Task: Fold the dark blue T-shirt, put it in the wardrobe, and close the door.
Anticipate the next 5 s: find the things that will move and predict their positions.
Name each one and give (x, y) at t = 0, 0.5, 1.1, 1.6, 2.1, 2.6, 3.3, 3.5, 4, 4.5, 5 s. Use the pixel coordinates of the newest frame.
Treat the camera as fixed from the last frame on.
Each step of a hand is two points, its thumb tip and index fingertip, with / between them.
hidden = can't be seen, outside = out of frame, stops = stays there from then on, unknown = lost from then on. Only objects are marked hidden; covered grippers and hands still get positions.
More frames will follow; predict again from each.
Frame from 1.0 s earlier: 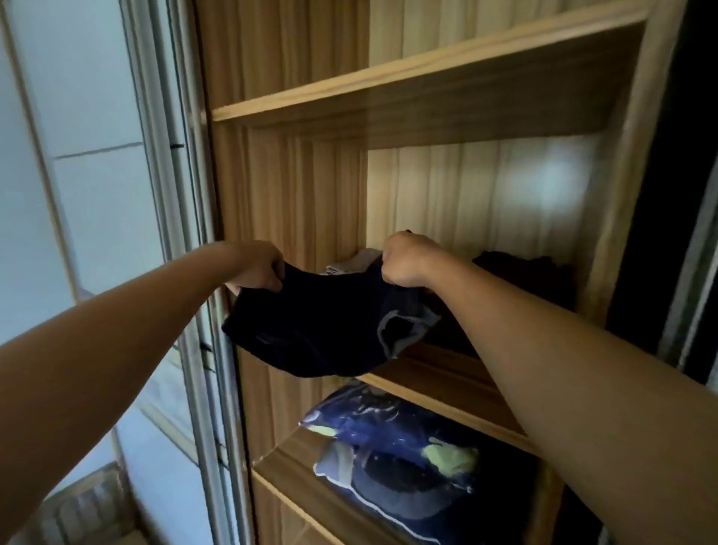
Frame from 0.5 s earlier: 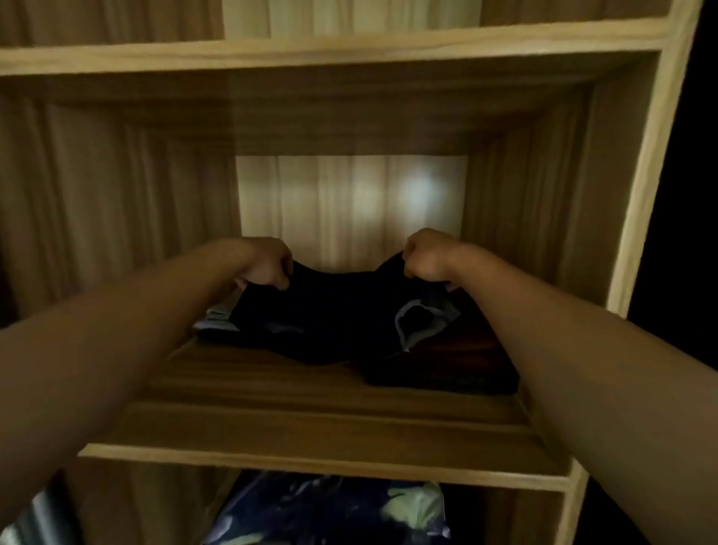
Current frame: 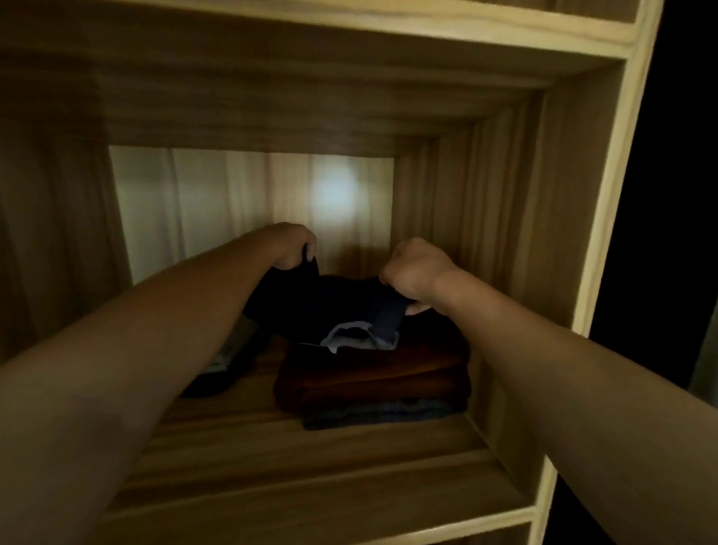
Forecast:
dark blue T-shirt: (337, 307) (363, 267) (354, 322) (358, 311) (352, 316) stops
left hand: (289, 256)/(307, 264) (357, 217)/(372, 222) (360, 289)/(345, 282) (355, 309)/(352, 298) (325, 326)/(312, 309) (161, 503)/(146, 514) outside outside outside outside outside
right hand: (385, 284)/(383, 289) (395, 256)/(402, 274) (354, 280)/(372, 280) (346, 315)/(377, 293) (376, 336)/(388, 331) (305, 449)/(320, 431) outside outside outside outside (218, 433)/(216, 380)

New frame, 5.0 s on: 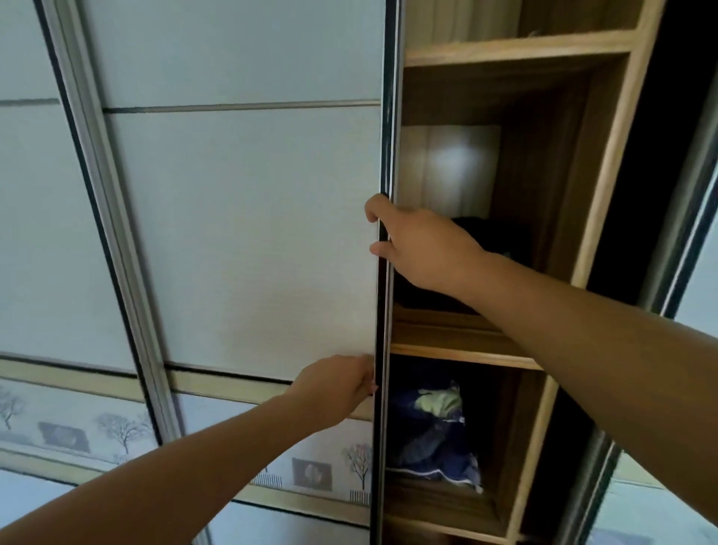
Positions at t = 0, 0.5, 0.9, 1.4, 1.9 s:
white sliding wardrobe door: (256, 258) (307, 256) (352, 255) (392, 255) (377, 254)
left hand: (375, 377)/(366, 378) (459, 400)/(464, 385) (462, 423)/(503, 412) (521, 431)/(567, 415) (529, 419)/(526, 411)
right hand: (374, 244)/(375, 223) (496, 245)/(463, 176) (558, 249)/(527, 168) (617, 248)/(592, 176) (625, 248)/(600, 170)

